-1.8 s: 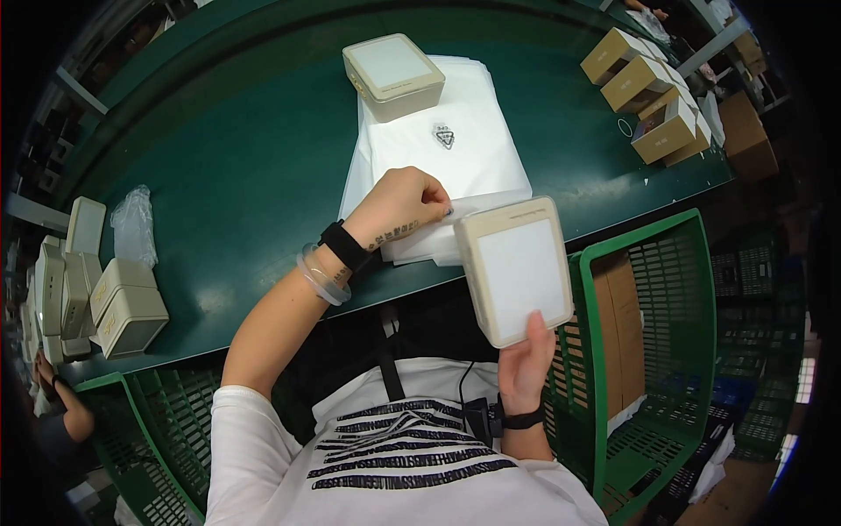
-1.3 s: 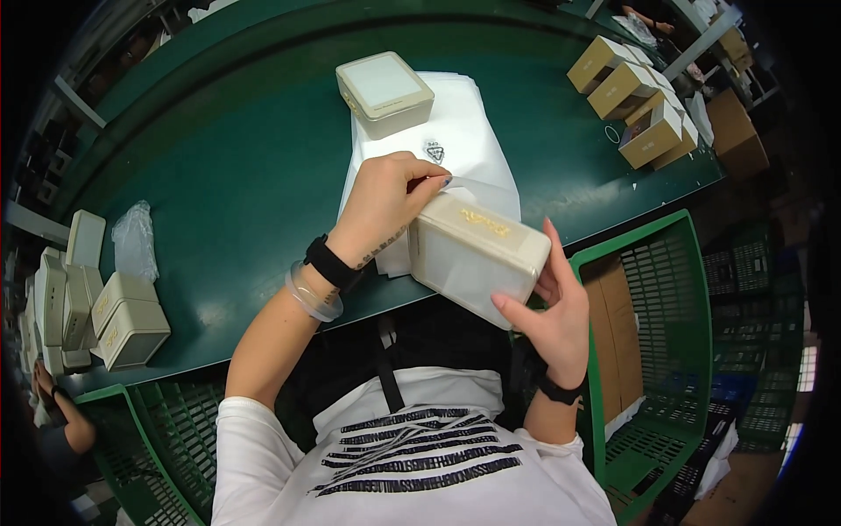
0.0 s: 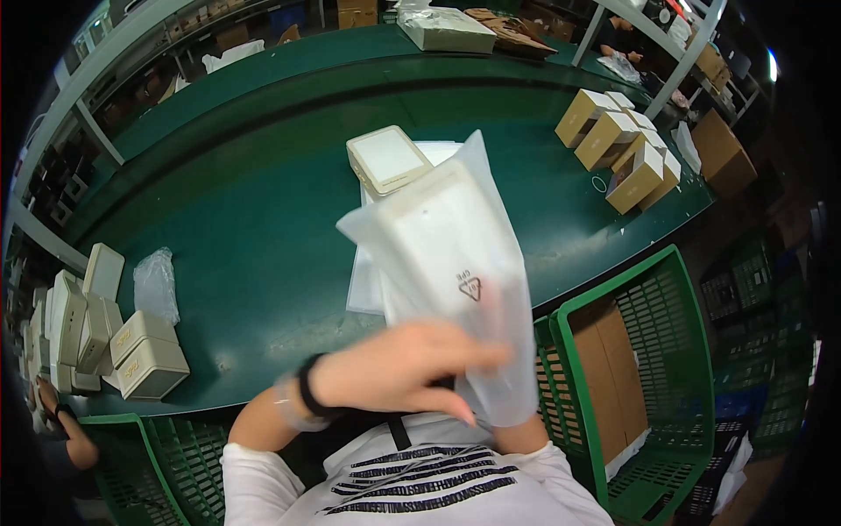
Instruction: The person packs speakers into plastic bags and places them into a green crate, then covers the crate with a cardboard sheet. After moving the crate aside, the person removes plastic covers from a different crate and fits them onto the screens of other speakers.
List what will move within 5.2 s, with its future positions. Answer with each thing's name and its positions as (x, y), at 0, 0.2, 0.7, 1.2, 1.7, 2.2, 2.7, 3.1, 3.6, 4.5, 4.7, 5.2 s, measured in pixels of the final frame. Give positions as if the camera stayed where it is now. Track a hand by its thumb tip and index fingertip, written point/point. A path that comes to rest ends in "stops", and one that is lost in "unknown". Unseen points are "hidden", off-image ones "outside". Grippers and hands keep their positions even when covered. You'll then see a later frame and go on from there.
cream speaker: (440, 237) (398, 262) (443, 312) (663, 274) (613, 293) hidden hidden hidden hidden hidden hidden hidden
frosted white plastic bag: (453, 270) (439, 282) (463, 247) (664, 274) (614, 293) (622, 324) stops
left hand: (467, 393)/(483, 344) (356, 269)/(350, 206) (379, 307)/(359, 232) (396, 312)/(399, 286) (368, 430)/(374, 427) (318, 444)/(326, 443) (300, 436)/(298, 437) (272, 402)/(267, 399) (270, 372)/(265, 362) (286, 413)/(286, 408) (274, 435)/(272, 428) (159, 416)/(118, 387)
right hand: (452, 299)/(464, 272) (480, 302)/(491, 271) (581, 222)/(491, 168) (666, 294)/(677, 269) (629, 281)/(631, 282) (663, 240)/(663, 227) (463, 171)/(457, 166) (426, 442)/(420, 443) (432, 349)/(437, 342) (437, 365)/(439, 361) (433, 392)/(436, 387) (270, 461)/(256, 429)

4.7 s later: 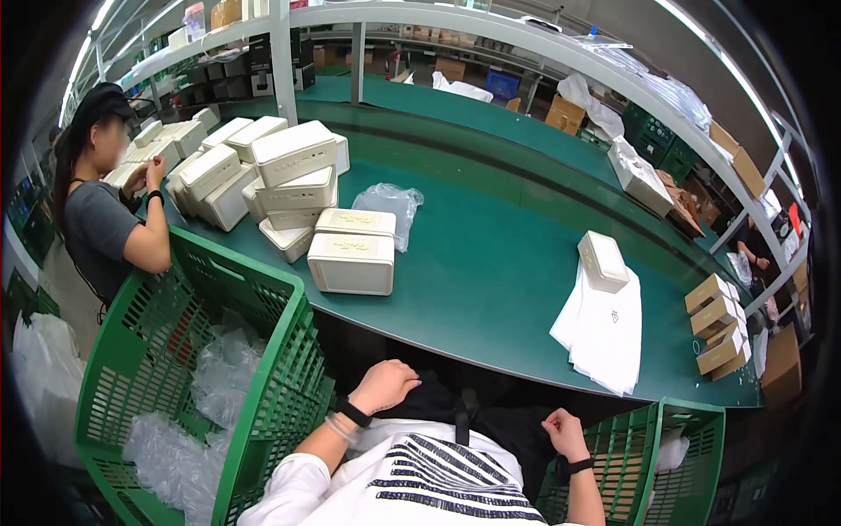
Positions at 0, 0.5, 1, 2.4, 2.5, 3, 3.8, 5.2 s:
cream speaker: (351, 263) (351, 263) (368, 286) (539, 278) (539, 278) (537, 275) (552, 282) (564, 264)
cream speaker: (294, 153) (294, 153) (294, 153) (294, 153) (294, 153) (417, 137) (485, 213) (485, 213)
cream speaker: (298, 191) (298, 191) (298, 191) (298, 191) (298, 191) (298, 191) (304, 182) (501, 268)
clear plastic bag: (388, 209) (388, 209) (388, 209) (388, 209) (388, 209) (388, 209) (388, 209) (403, 192)
left hand: (418, 384)/(414, 379) (364, 291)/(356, 237) (352, 297)/(364, 257) (520, 249)/(526, 226) (433, 186)/(452, 136) (406, 161)/(432, 107) (286, 206)/(327, 149) (403, 226)/(374, 174)
right hand: (545, 425)/(549, 422) (499, 376)/(493, 351) (400, 308)/(403, 251) (589, 251)/(588, 241) (590, 260)/(588, 249) (535, 305)/(531, 250) (555, 312)/(545, 257) (560, 335)/(565, 295)

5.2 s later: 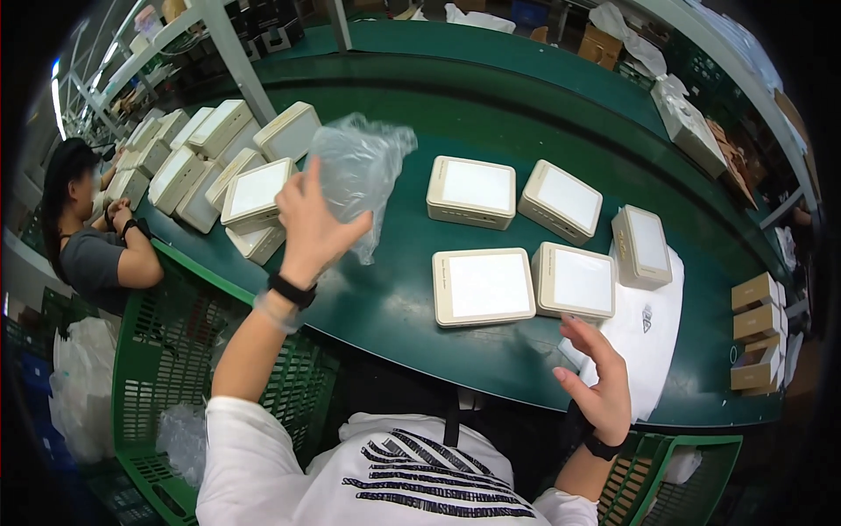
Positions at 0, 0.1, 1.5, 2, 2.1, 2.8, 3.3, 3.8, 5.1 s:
clear plastic bag: (357, 178) (371, 196) (477, 365) (470, 377) (385, 364) hidden hidden hidden hidden
clear plastic screen cover: (355, 178) (372, 203) (511, 331) (532, 341) (554, 340) (545, 340) (550, 350) (554, 371) (563, 268)
clear plastic screen cover: (355, 178) (372, 203) (509, 333) (531, 341) (553, 341) (545, 340) (502, 346) (380, 329) (486, 396)
left hand: (362, 221)/(317, 161) (364, 244)/(346, 175) (445, 378)/(467, 356) (417, 389)/(425, 387) (297, 357)/(296, 353) (183, 317)/(153, 278) (493, 433)/(476, 292) (356, 380)/(380, 290) (465, 442)/(513, 383)
right hand: (552, 378)/(569, 322) (551, 382)/(571, 328) (551, 362)/(503, 284) (598, 387)/(577, 249) (631, 366)/(603, 258) (605, 369)/(589, 265) (615, 371)/(571, 267) (647, 393)/(571, 273) (547, 309)/(538, 224)

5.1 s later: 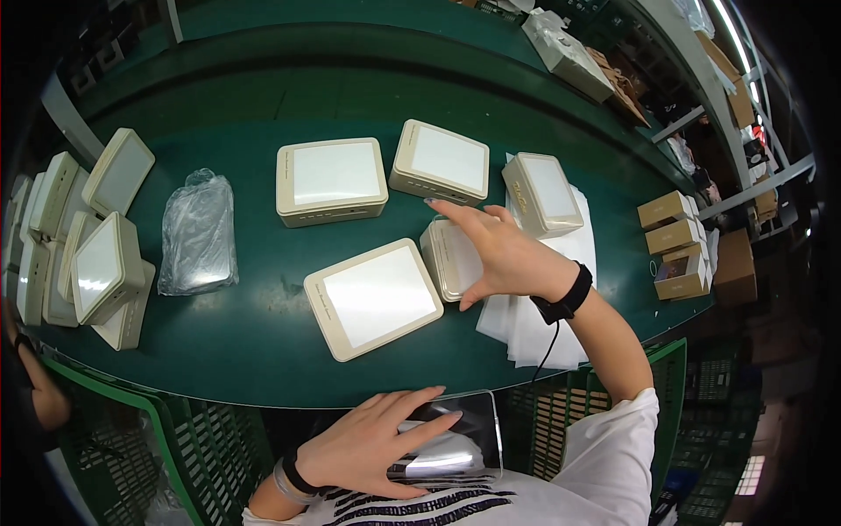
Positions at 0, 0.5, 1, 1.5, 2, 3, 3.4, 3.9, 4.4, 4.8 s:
cream speaker: (373, 299) (373, 299) (373, 299) (373, 299) (373, 299) (373, 299) (376, 304) (374, 305) (382, 304) (369, 316)
clear plastic screen cover: (431, 437) (427, 423) (436, 427) (418, 394) (360, 359) (373, 300) (375, 302) (373, 303) (381, 303) (368, 313)
left hand: (430, 490)/(456, 415) (429, 476)/(452, 401) (425, 489)/(457, 403) (420, 464)/(421, 375) (364, 437)/(292, 349) (352, 368)/(315, 272) (350, 383)/(314, 274) (349, 381)/(309, 274) (354, 370)/(328, 270) (296, 368)/(290, 267)
right hand: (465, 306)/(435, 207) (470, 313)/(448, 204) (489, 283)/(506, 214) (482, 255)/(494, 201) (379, 447)/(448, 339) (444, 333)/(397, 212) (447, 341)/(400, 214) (444, 334)/(411, 210) (443, 334)/(400, 232) (435, 351)/(394, 257)

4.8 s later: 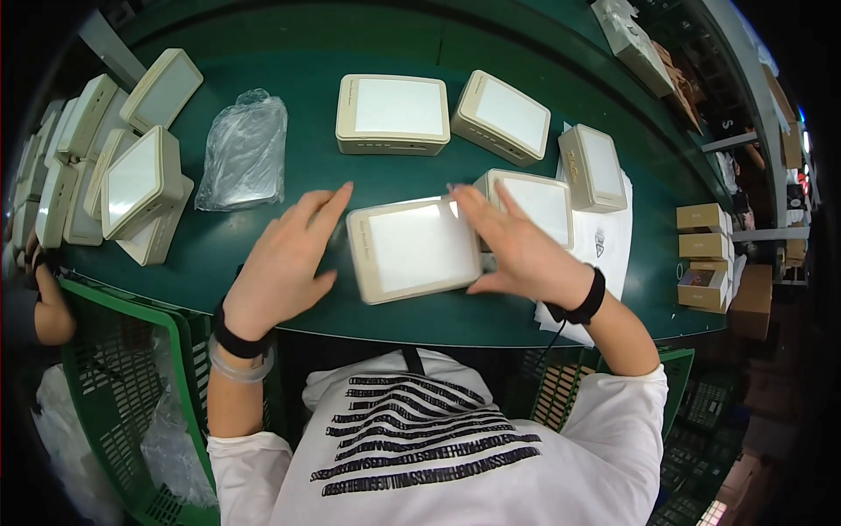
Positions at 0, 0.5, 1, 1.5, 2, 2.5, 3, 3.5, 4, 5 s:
cream speaker: (526, 210) (526, 210) (526, 210) (526, 210) (526, 210) (526, 210) (526, 210) (526, 210) (526, 210) (521, 89)
cream speaker: (501, 117) (501, 117) (501, 117) (501, 117) (501, 117) (501, 117) (501, 117) (528, 92) (664, 272) (563, 283)
cream speaker: (414, 249) (397, 267) (397, 273) (393, 273) (404, 265) (405, 263) (403, 257) (409, 257) (541, 96) (533, 137)
clear plastic screen cover: (530, 208) (530, 208) (530, 208) (530, 208) (530, 208) (530, 208) (530, 208) (530, 208) (530, 208) (530, 83)
clear plastic screen cover: (414, 246) (398, 266) (396, 264) (392, 271) (405, 263) (405, 263) (403, 255) (407, 257) (547, 90) hidden
left hand: (332, 292)/(344, 190) (358, 317)/(330, 190) (358, 313)/(323, 190) (362, 335)/(323, 194) (358, 318)/(354, 206) (351, 331)/(348, 208) (371, 323)/(396, 207) (392, 317)/(430, 208) (532, 121)/(540, 54) (518, 121)/(534, 52)
right hand: (471, 294)/(449, 195) (432, 314)/(419, 224) (434, 317)/(415, 223) (427, 323)/(412, 224) (460, 321)/(452, 213) (460, 317)/(452, 203) (484, 223)/(480, 138) (538, 126)/(552, 51) (652, 355)/(719, 252) (573, 353)/(609, 250)

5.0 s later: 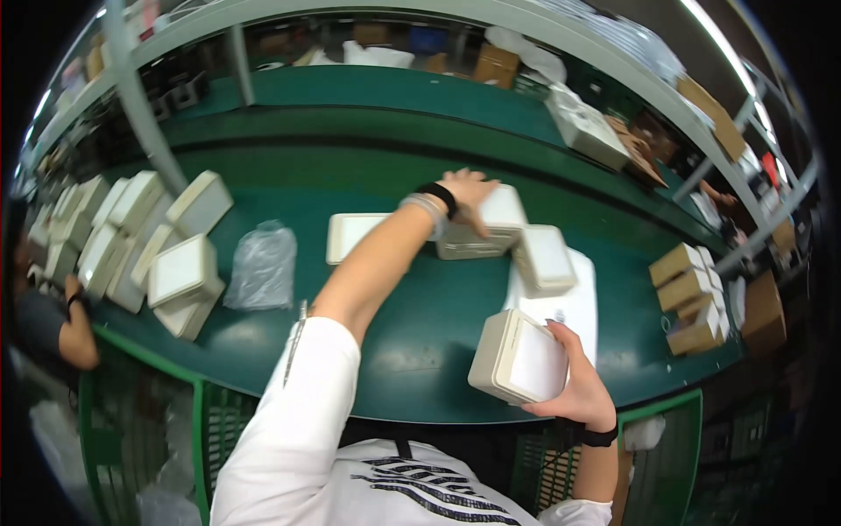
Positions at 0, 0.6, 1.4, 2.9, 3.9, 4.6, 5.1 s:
cream speaker: (484, 213) (504, 218) stops
cream speaker: (520, 358) (489, 321) (503, 314) (495, 302) stops
cream speaker: (183, 272) (196, 254) (397, 306) stops
clear plastic screen cover: (489, 206) (508, 212) stops
clear plastic bag: (261, 267) (261, 267) (261, 267) (289, 260) (289, 246) (285, 236) (380, 353)
clear plastic screen cover: hidden hidden hidden (287, 261) (287, 247) (285, 239) (393, 341)
left hand: (483, 239)/(494, 180) (201, 289)/(206, 217) (261, 289)/(239, 228) (300, 268)/(284, 239) (301, 278)/(270, 246) (259, 269)/(261, 248) (338, 381)/(362, 365)
right hand: (532, 411)/(555, 323) (503, 358)/(503, 288) (531, 356)/(541, 305) outside/(455, 512) outside (349, 410)/(340, 351) (410, 411)/(370, 307)

